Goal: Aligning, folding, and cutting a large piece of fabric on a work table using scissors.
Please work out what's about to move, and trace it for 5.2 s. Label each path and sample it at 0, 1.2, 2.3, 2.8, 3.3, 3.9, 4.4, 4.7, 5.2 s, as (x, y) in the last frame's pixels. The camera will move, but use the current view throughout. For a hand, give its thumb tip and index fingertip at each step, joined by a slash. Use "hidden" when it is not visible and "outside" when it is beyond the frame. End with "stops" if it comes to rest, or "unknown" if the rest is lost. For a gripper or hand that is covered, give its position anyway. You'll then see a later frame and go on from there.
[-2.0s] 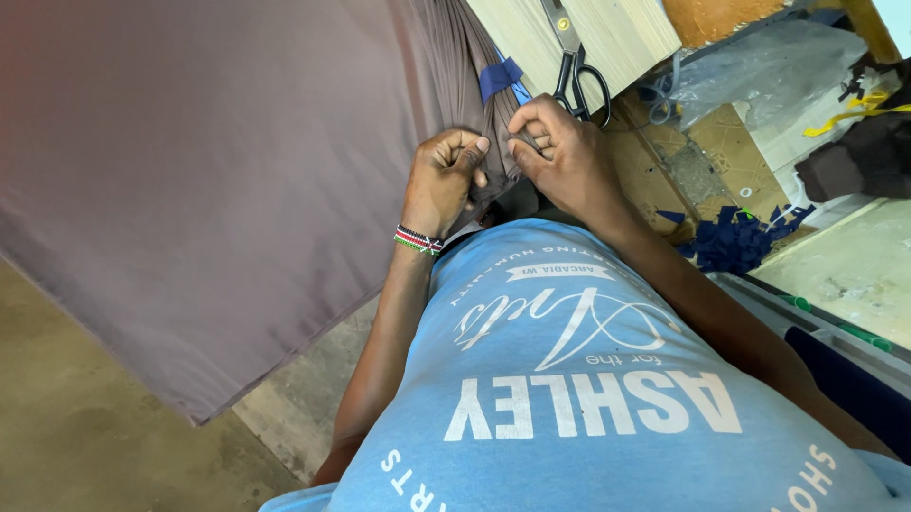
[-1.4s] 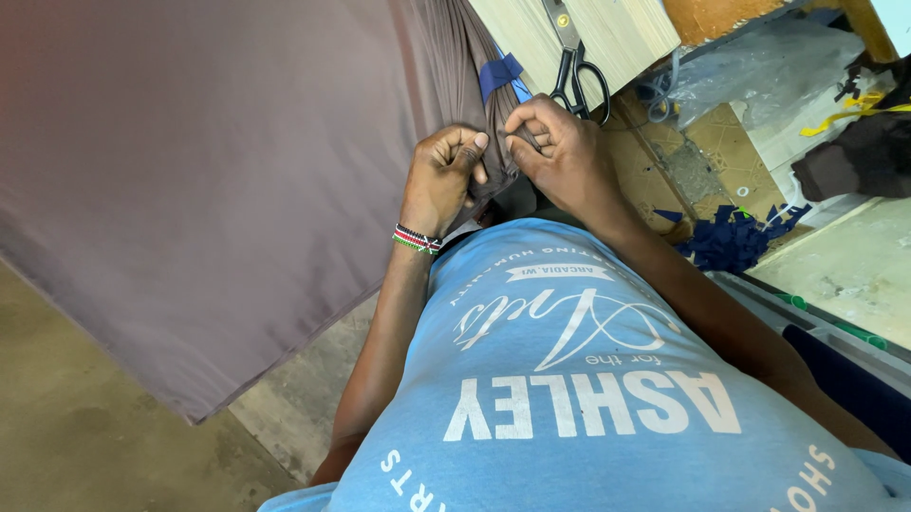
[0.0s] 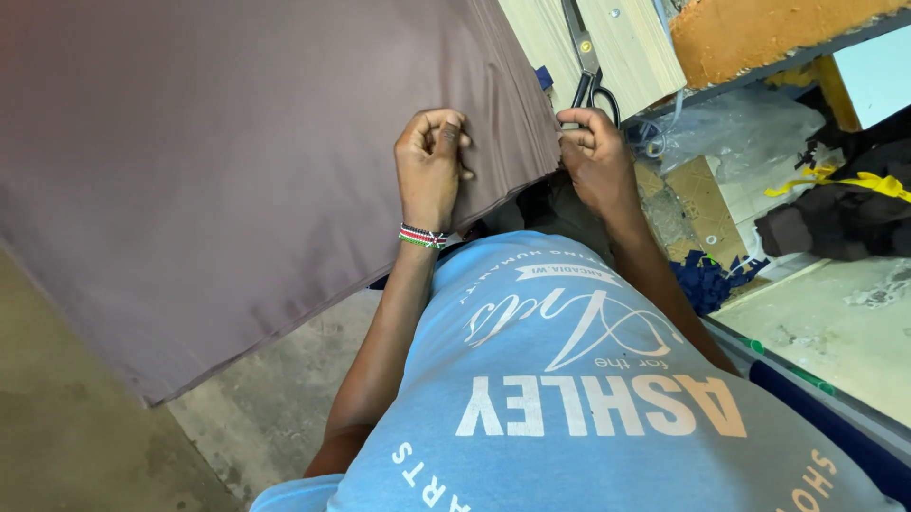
large mauve-brown satin fabric: (242, 128) (112, 3) outside outside outside (207, 44) (219, 69) (196, 26) outside
left hand: (452, 116)/(462, 119) (221, 236)/(199, 233) (159, 325)/(117, 345) (165, 322)/(123, 343) (160, 320)/(118, 340) (159, 317)/(118, 334) (154, 320)/(113, 335) (155, 320)/(117, 334) (160, 323)/(121, 334)
right hand: (565, 140)/(565, 115) (529, 98)/(509, 64) (544, 98)/(530, 71) (549, 97)/(531, 73) (549, 93)/(531, 64) (419, 48)/(393, 3) (443, 23)/outside stops

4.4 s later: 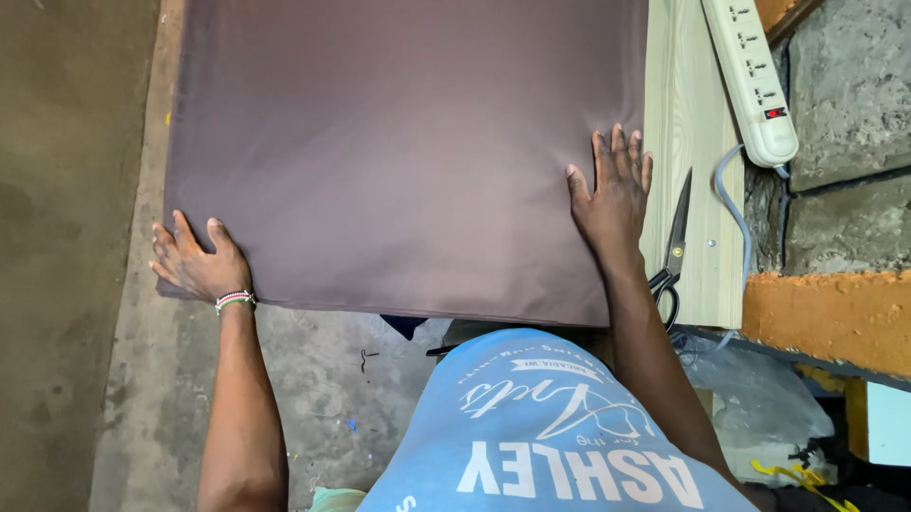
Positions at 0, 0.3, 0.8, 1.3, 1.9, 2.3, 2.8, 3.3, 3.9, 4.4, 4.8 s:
large mauve-brown satin fabric: (406, 100) (413, 69) (420, 50) (422, 40) outside outside outside (414, 17) (409, 25) (401, 30) (398, 34)

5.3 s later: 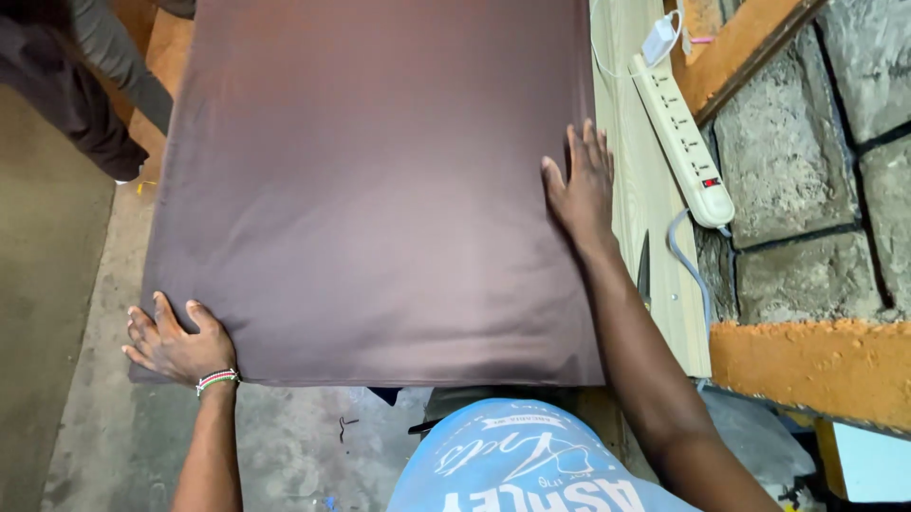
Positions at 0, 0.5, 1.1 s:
right hand: (547, 162)/(571, 128) (545, 143)/(577, 113) (550, 311)/(579, 271)

